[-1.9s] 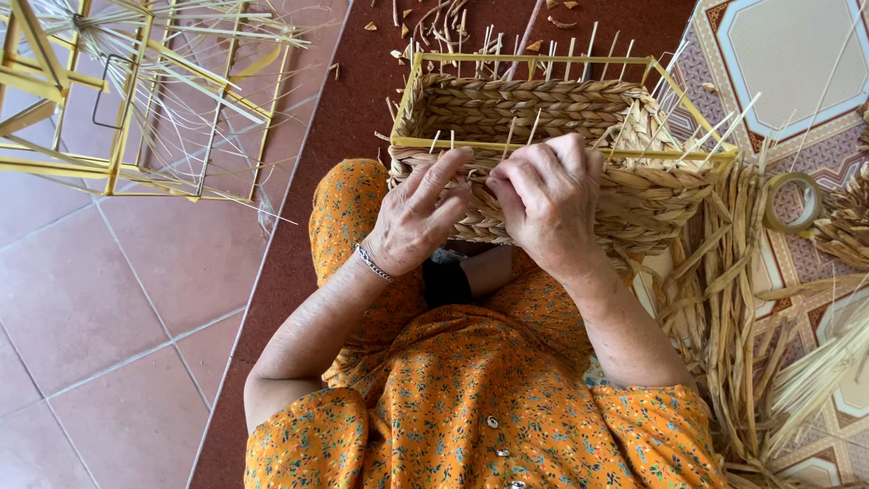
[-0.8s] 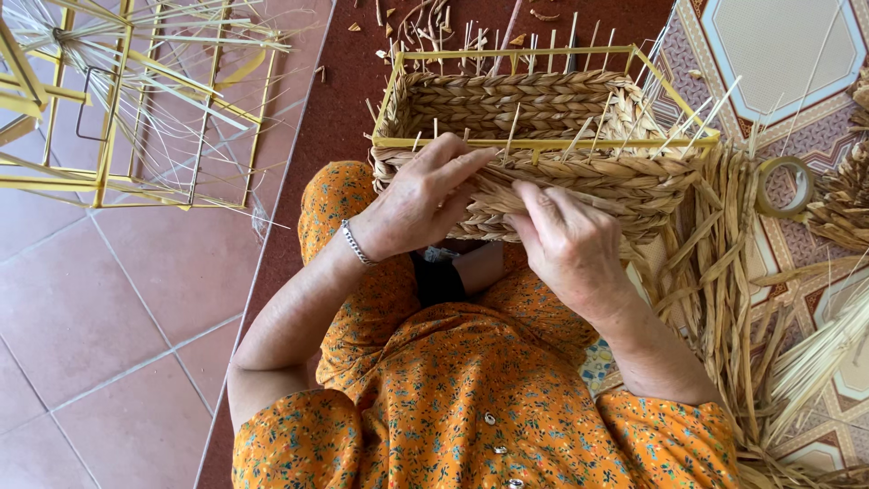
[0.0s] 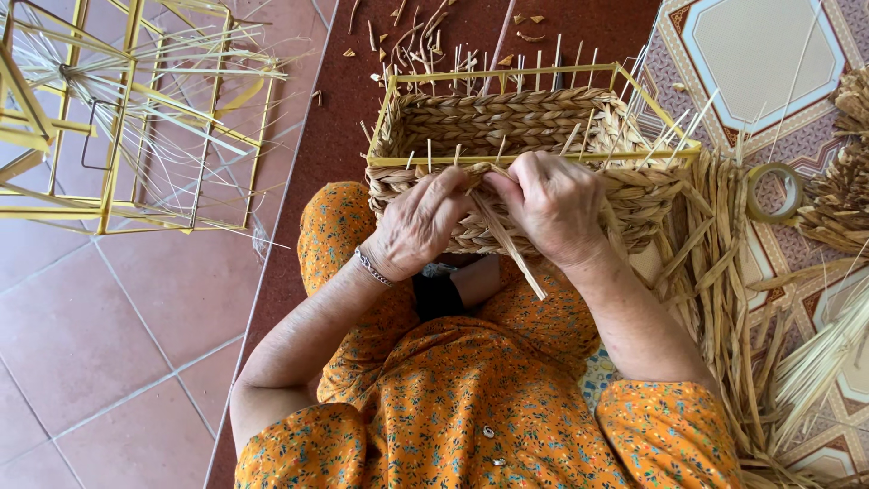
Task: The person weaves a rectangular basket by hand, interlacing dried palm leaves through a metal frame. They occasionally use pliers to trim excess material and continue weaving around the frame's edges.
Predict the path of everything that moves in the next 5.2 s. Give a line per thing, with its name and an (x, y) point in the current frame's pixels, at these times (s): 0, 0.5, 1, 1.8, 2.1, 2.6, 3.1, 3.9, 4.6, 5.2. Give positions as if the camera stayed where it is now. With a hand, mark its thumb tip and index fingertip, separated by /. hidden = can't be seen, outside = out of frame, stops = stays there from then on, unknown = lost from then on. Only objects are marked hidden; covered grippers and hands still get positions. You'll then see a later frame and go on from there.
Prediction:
long dried palm leaf strip: hidden hidden hidden hidden (526, 215) (532, 222) (652, 218) (521, 124) (445, 138) (443, 137)
left hand: (453, 213)/(462, 196) (471, 161)/(486, 125) (467, 193)/(505, 156) (477, 212)/(489, 198) (485, 176)/(486, 174) (501, 162)/(473, 156) (497, 147)/(490, 149) (496, 89)/(502, 111) (480, 187)/(511, 178) (405, 78)/(374, 77)
right hand: (487, 171)/(519, 176) (543, 190)/(567, 187) (513, 215)/(512, 197) (515, 173)/(544, 171) (528, 183)/(553, 189) (547, 252)/(557, 240) (739, 216)/(756, 200) (497, 209)/(509, 192) (495, 204)/(499, 189) (501, 223)/(522, 210)

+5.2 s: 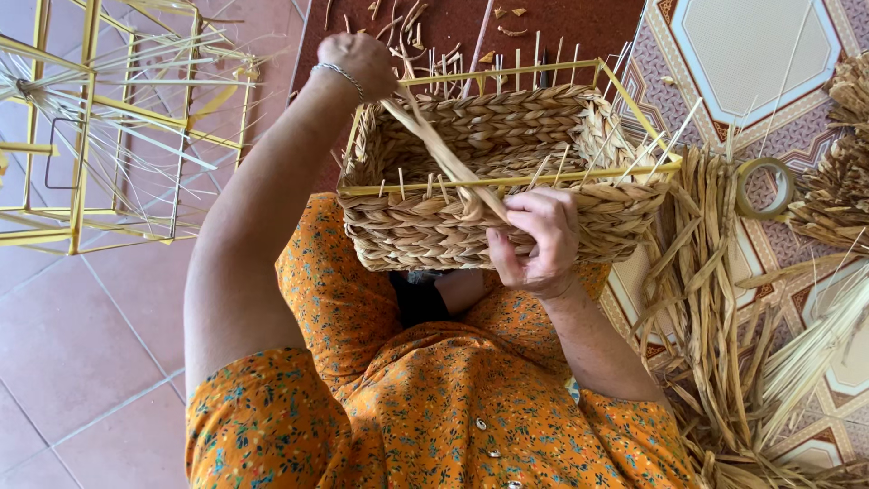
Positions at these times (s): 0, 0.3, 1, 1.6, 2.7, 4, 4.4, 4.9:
woven rectangular basket with yellow metal frame: (500, 170) (500, 171) (502, 173) (509, 169) (464, 172) (444, 174) stops
long dried palm leaf strip: (432, 140) (414, 121) (441, 87) (463, 85) (445, 97) (498, 256) (600, 179) (581, 185)
left hand: (395, 81)/(363, 80) (387, 42)/(357, 38) (521, 176)/(510, 172) (508, 182)/(533, 191) (356, 152)/(346, 155) (333, 160)/(327, 153) (332, 157)/(315, 121) (443, 151)/(442, 128)
right hand: (490, 227)/(511, 214) (467, 226)/(473, 204) (475, 222)/(497, 223) (552, 197)/(561, 189) (477, 137)/(481, 141) (512, 312)/(530, 288) (683, 193)/(718, 207) (471, 206)/(489, 181)

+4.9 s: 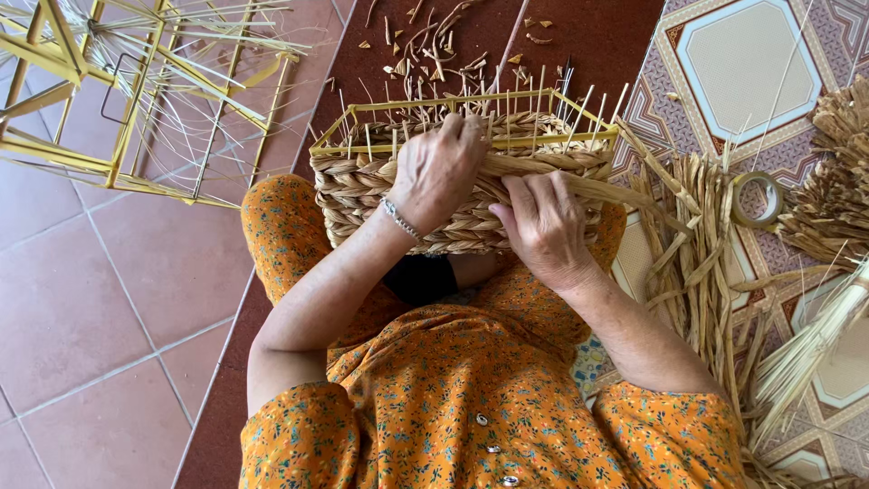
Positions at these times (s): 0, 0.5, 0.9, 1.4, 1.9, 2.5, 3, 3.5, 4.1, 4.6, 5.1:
woven rectangular basket with yellow metal frame: (464, 174) (473, 175) (471, 172) (463, 171) (464, 177) (489, 159) (508, 157) (485, 159) (469, 159) (470, 159) (476, 157)
long dried palm leaf strip: (597, 187) (615, 198) hidden hidden hidden hidden hidden hidden hidden hidden hidden
long dried palm leaf strip: (663, 174) (663, 174) (663, 174) (663, 174) (663, 174) (663, 174) (669, 181) (643, 144) (626, 190) (562, 171) (569, 173)
left hand: (464, 150)/(464, 128) (470, 207)/(504, 155) (481, 171)/(488, 158) (482, 143)/(475, 138) (483, 152)/(473, 141) (500, 145)/(493, 129) (502, 168)/(502, 153) (475, 171)/(486, 161) (471, 187)/(473, 180) (477, 132)/(500, 114) (496, 188)/(522, 140)
right hand: (489, 204)/(508, 180) (495, 180)/(493, 178) (505, 168)/(517, 155) (509, 174)/(534, 173) (518, 195)/(553, 206) (612, 250)/(596, 263) (638, 171)/(634, 136) (651, 131)/(661, 134) (494, 163)/(516, 165) (533, 210)/(558, 193) (586, 159)/(612, 163)

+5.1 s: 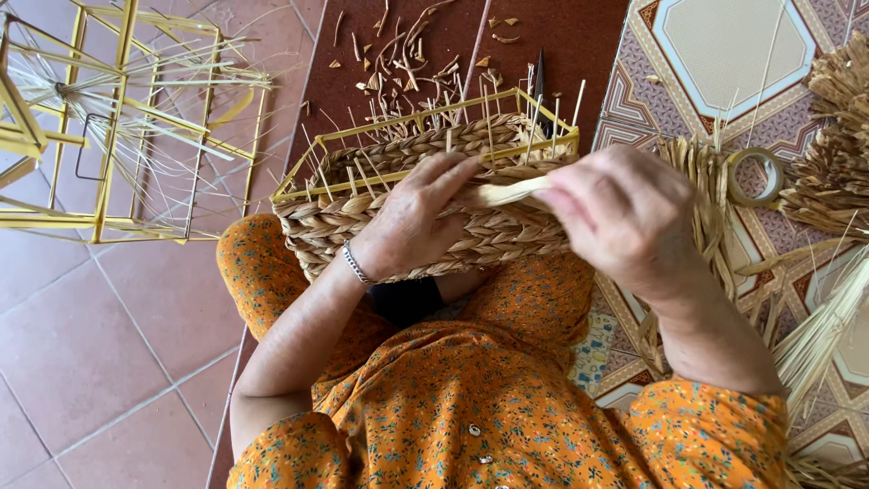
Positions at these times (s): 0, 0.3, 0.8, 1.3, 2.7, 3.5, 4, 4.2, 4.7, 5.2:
long dried palm leaf strip: (523, 193) (564, 240) (550, 247) (523, 187) (522, 169) (611, 173) (614, 167) (622, 173) (622, 193) (620, 213)
left hand: (454, 214)/(471, 164) (476, 176)/(476, 144) (451, 204)/(457, 195) (449, 141)/(469, 116) (490, 201)/(488, 186) (494, 146)/(508, 122) (505, 170)/(547, 134) (517, 202)/(547, 141) (526, 206)/(537, 164) (557, 192)/(529, 177)
right hand: (534, 179)/(561, 180) (563, 126)/(580, 124) (484, 181)/(520, 173) (503, 227)/(544, 202) (511, 166)/(542, 160) (650, 177)/(678, 165) (545, 220)/(559, 209) (559, 187)/(556, 189) (555, 164)/(560, 168) (573, 148)/(579, 145)

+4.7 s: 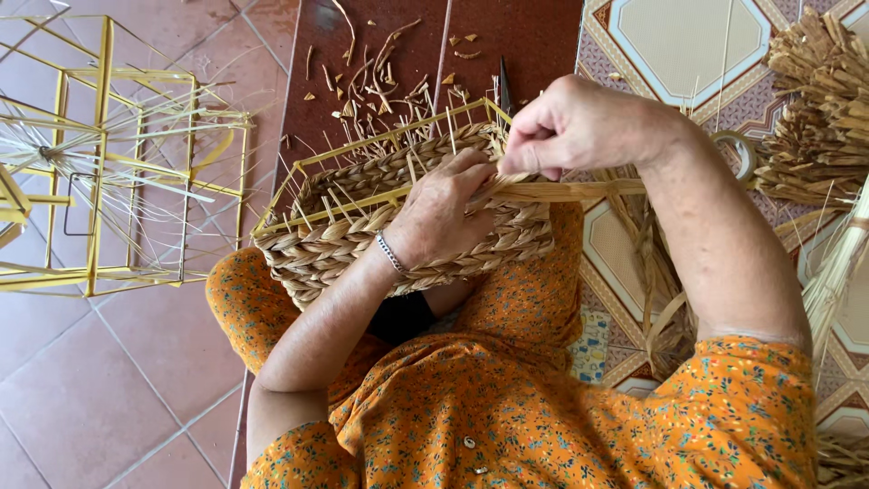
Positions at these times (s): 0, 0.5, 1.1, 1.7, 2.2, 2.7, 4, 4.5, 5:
woven rectangular basket with yellow metal frame: (405, 206) (405, 204) (404, 205) (404, 200) (398, 198) (408, 205) (380, 216) (382, 217) (391, 217)
long dried palm leaf strip: (577, 189) (578, 208) (545, 202) (514, 197) (538, 193) (691, 149) (538, 189) (637, 205) (502, 130)
left hand: (489, 214)/(494, 172) (516, 197)/(487, 186) (483, 203)/(489, 184) (488, 153)/(486, 135) (466, 181)/(479, 135) (520, 219)/(515, 180) (493, 164)/(483, 156) (489, 169)/(483, 162) (493, 185)/(515, 131)
right hand: (503, 172)/(509, 175) (525, 152)/(531, 149) (501, 200)/(488, 172) (525, 180)/(539, 189) (535, 226)/(563, 200) (536, 171)/(553, 169) (564, 228)/(583, 202) (721, 190)/(729, 168) (490, 199)/(501, 181)

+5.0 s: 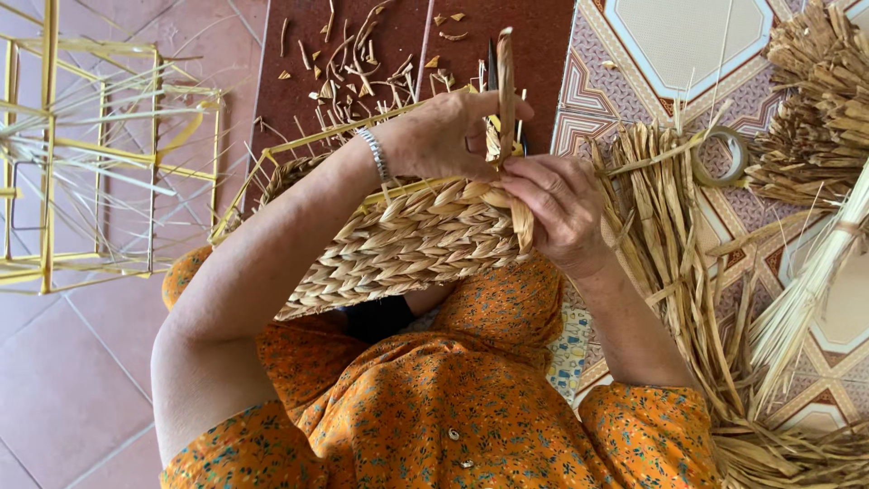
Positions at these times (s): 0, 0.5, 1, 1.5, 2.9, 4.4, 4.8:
woven rectangular basket with yellow metal frame: (387, 211) (386, 202) (384, 198) (380, 203) (399, 196) (407, 182) (382, 193)
black-handled scissors: (492, 71) (492, 71) (492, 71) (492, 71) (492, 71) (510, 67) (525, 68)
long dried palm leaf strip: (508, 122) (543, 206) (543, 206) (543, 193) (622, 155) (549, 111) (549, 111)
left hand: (495, 180)/(520, 124) (514, 162)/(517, 162) (518, 165)/(509, 158) (530, 175)/(526, 152) (506, 170)/(506, 166) (287, 209)/(269, 166) (255, 227)/(231, 181)
right hand: (492, 195)/(505, 177) (526, 194)/(533, 178) (541, 169)/(531, 173) (533, 154)/(530, 157) (677, 116)/(672, 109) (523, 116)/(525, 112) (552, 120)/(558, 102)

